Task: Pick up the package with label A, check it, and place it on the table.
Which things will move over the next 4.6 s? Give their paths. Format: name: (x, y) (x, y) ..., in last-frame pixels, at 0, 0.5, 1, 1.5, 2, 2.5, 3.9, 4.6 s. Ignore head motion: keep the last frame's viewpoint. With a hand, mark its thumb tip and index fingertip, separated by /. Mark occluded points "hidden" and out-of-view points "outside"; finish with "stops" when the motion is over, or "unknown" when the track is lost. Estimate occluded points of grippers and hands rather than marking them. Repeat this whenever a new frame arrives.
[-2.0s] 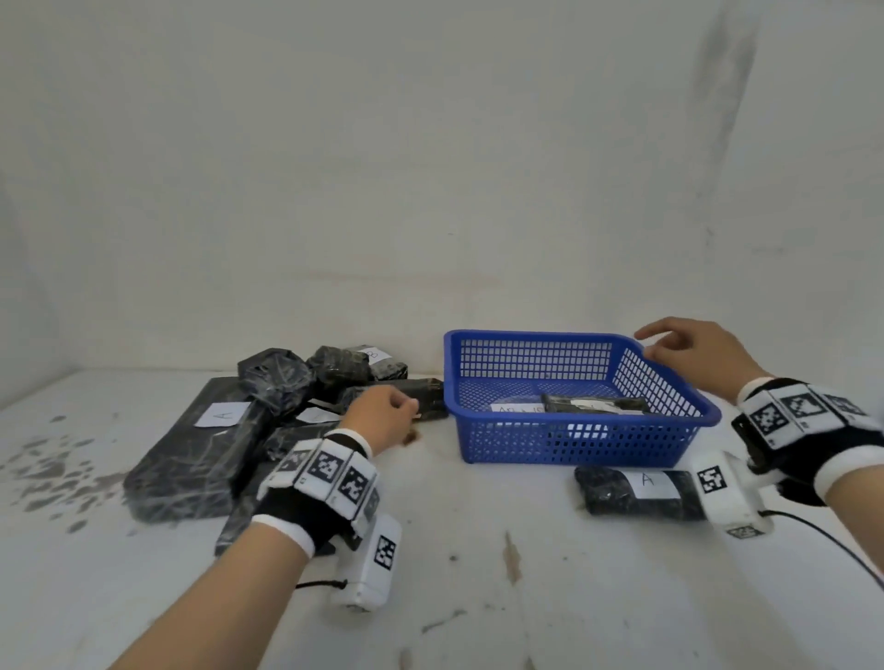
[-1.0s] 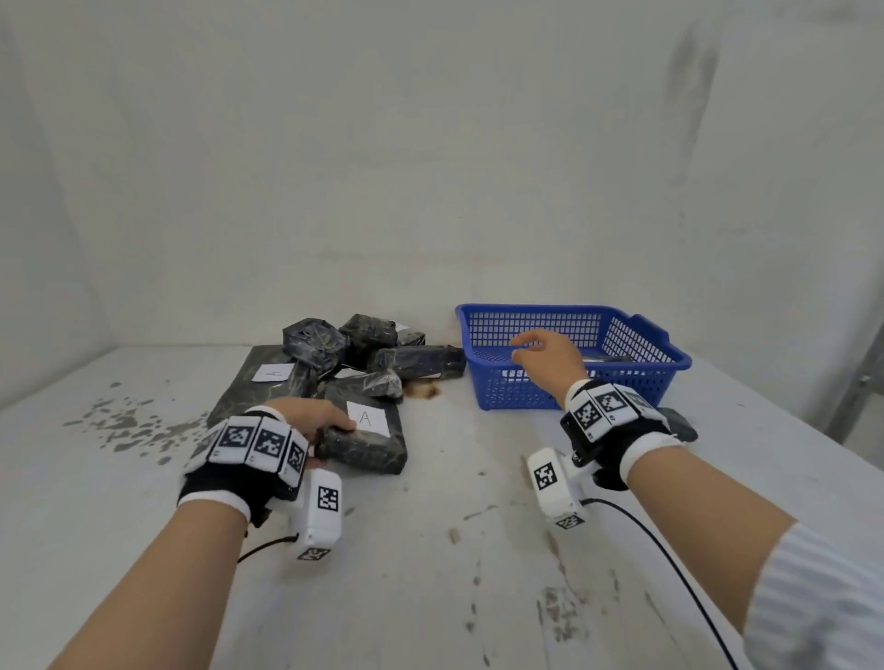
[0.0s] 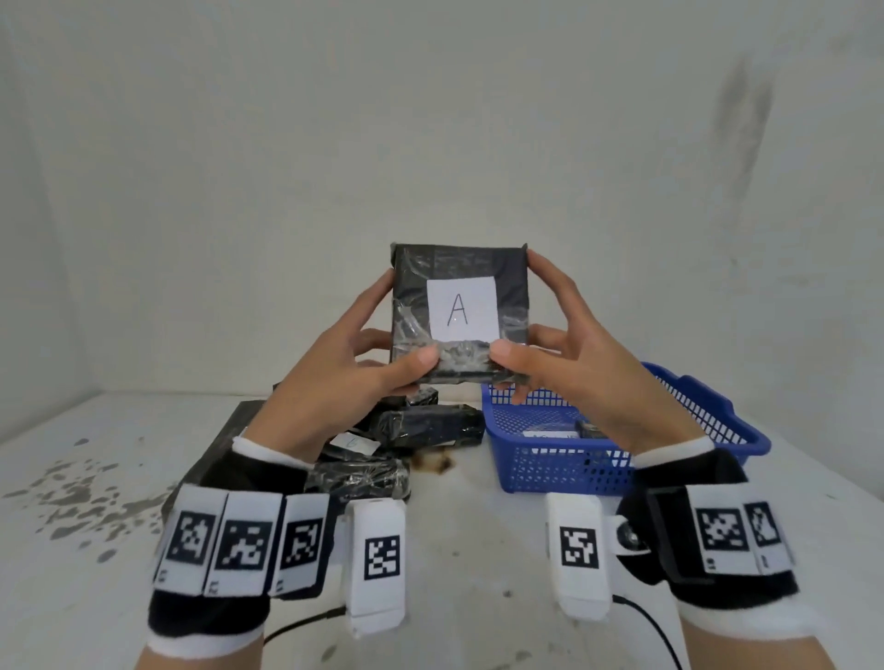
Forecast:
square black wrapped package labeled A: (460, 312) (463, 304) (461, 305) (464, 318) (467, 331) (463, 341) (462, 317) (471, 319)
left hand: (445, 347)/(404, 255) (456, 348)/(402, 253) (444, 322)/(400, 252) (443, 325)/(399, 268) (454, 316)/(406, 261) (429, 291)/(404, 266) (409, 276)/(426, 296) (412, 257)/(449, 295)
right hand: (493, 351)/(523, 246) (473, 354)/(523, 242) (493, 322)/(523, 233) (485, 336)/(525, 248) (481, 322)/(525, 257) (498, 304)/(523, 256) (510, 291)/(491, 285) (476, 323)/(489, 294)

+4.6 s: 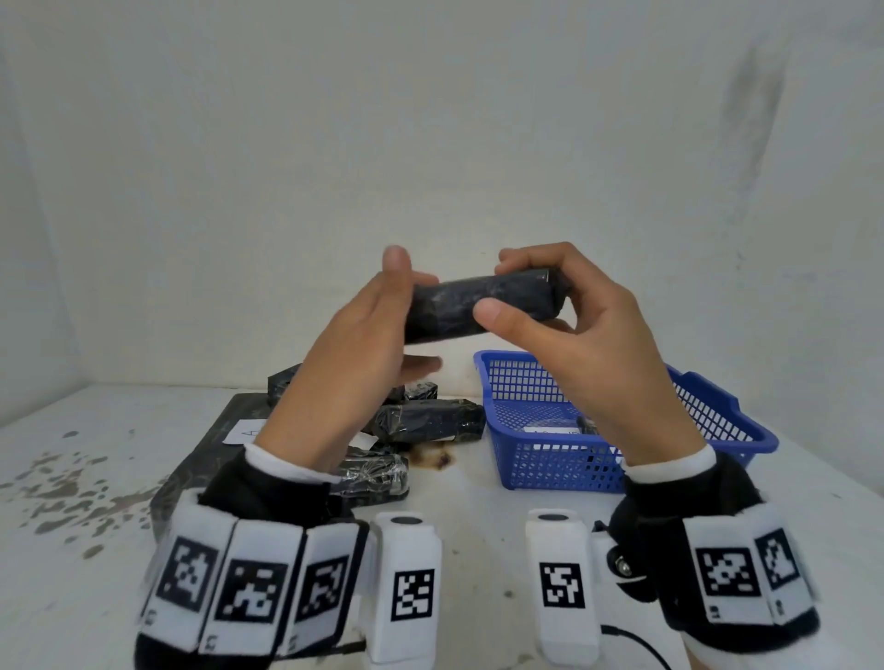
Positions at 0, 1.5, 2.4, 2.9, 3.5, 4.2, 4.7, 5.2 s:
square black wrapped package labeled A: (477, 305) (465, 266) (473, 273) (467, 295) (464, 326) (468, 316) (466, 282) (466, 295)
left hand: (415, 238)/(453, 281) (436, 299)/(405, 225) (446, 290)/(413, 236) (433, 265)/(398, 272) (443, 271)/(407, 212) (439, 265)/(417, 237) (410, 261)/(432, 255) (458, 242)/(434, 261)
right hand: (481, 310)/(495, 280) (503, 304)/(545, 197) (496, 295)/(546, 196) (505, 278)/(534, 212) (490, 294)/(517, 227) (519, 269)/(536, 215) (528, 259)/(519, 241) (497, 290)/(506, 272)

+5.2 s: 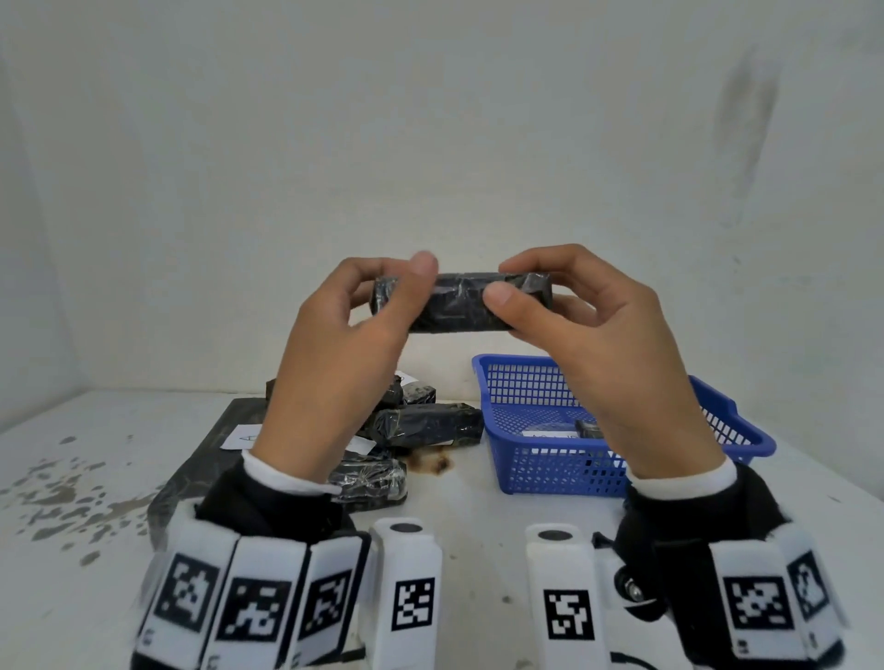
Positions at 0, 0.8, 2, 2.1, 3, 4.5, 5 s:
square black wrapped package labeled A: (461, 301) (469, 261) (460, 288) (459, 297) (452, 326) (451, 310) (451, 321)
left hand: (452, 249)/(430, 267) (427, 307)/(394, 232) (432, 289)/(398, 262) (441, 293)/(396, 243) (414, 285)/(422, 278) (381, 255)/(406, 270) (418, 271)/(417, 271)
right hand: (493, 296)/(501, 278) (488, 311)/(545, 204) (498, 295)/(532, 210) (486, 302)/(529, 222) (488, 296)/(503, 225) (502, 274)/(492, 280) (457, 299)/(455, 286)

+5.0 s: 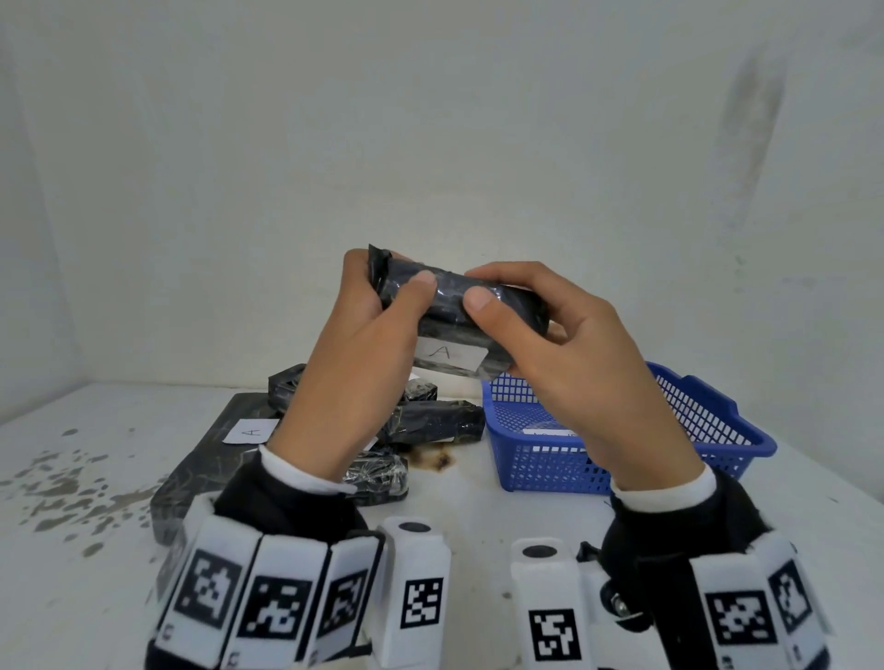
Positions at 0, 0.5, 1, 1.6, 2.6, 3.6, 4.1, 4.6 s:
square black wrapped package labeled A: (457, 318) (469, 286) (462, 298) (477, 292) (463, 274) (469, 283) (479, 318) (473, 332)
left hand: (425, 267)/(423, 267) (432, 285)/(398, 268) (452, 280)/(406, 228) (461, 269)/(429, 262) (455, 293)/(408, 236) (428, 279)/(394, 258) (460, 301)/(414, 208) (446, 280)/(420, 240)
right hand: (464, 296)/(461, 282) (537, 248)/(508, 261) (518, 262)/(498, 256) (483, 295)/(501, 284) (497, 301)/(538, 221) (516, 275)/(529, 219) (493, 305)/(530, 210) (500, 288)/(519, 244)

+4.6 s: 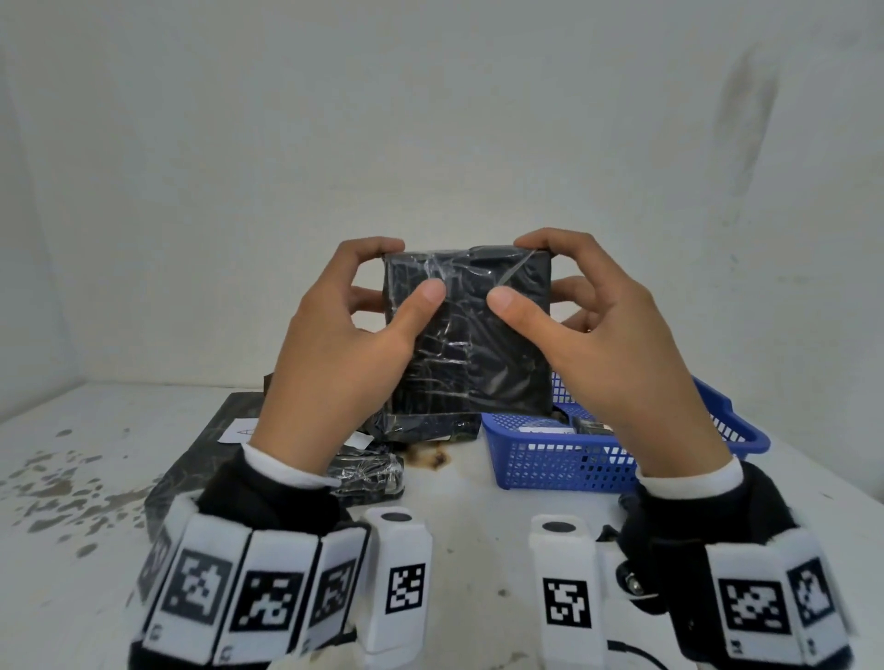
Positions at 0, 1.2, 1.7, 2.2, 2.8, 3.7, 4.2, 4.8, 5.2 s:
square black wrapped package labeled A: (467, 330) (467, 298) (462, 284) (465, 277) (470, 286) (465, 327) (464, 333) (452, 330) (459, 342)
left hand: (439, 278)/(413, 238) (453, 265)/(437, 243) (430, 294)/(388, 256) (452, 301)/(405, 242) (444, 288)/(404, 252) (421, 265)/(407, 245) (449, 274)/(409, 241) (388, 252)/(408, 288) (434, 250)/(429, 268)
right hand: (493, 286)/(512, 241) (489, 275)/(500, 270) (500, 295)/(535, 197) (480, 304)/(533, 197) (488, 299)/(543, 212) (514, 270)/(522, 238) (483, 291)/(519, 250) (500, 268)/(483, 265) (474, 289)/(478, 287)

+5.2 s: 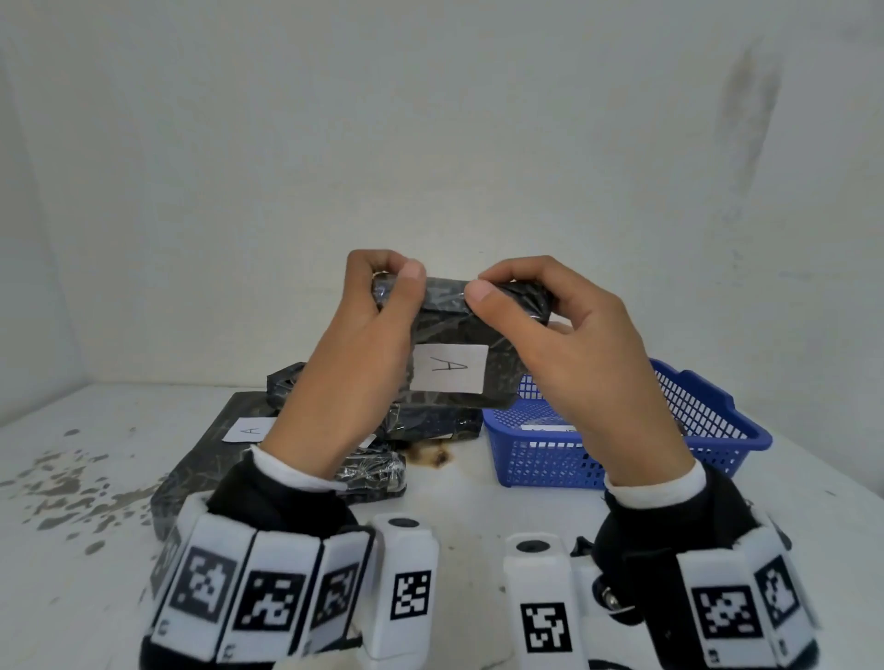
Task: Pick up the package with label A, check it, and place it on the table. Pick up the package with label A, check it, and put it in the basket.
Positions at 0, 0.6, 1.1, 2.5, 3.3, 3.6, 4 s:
square black wrapped package labeled A: (457, 341) (513, 322) (590, 508) hidden (526, 515) stops
small oblong black wrapped package labeled A: (363, 471) (363, 471) (363, 471) (363, 471) (379, 439) (425, 370) (466, 343)
left hand: (431, 251)/(427, 268) (481, 335)/(463, 291) (551, 493)/(532, 498) (299, 430)/(317, 440) (316, 412)/(315, 426) (383, 355)/(393, 340) (440, 340)/(443, 330)
right hand: (471, 289)/(476, 287) (572, 353)/(588, 282) (675, 470)/(668, 448) (430, 475)/(425, 453) (415, 418)/(413, 431) (480, 320)/(462, 350) (516, 350)/(500, 318)

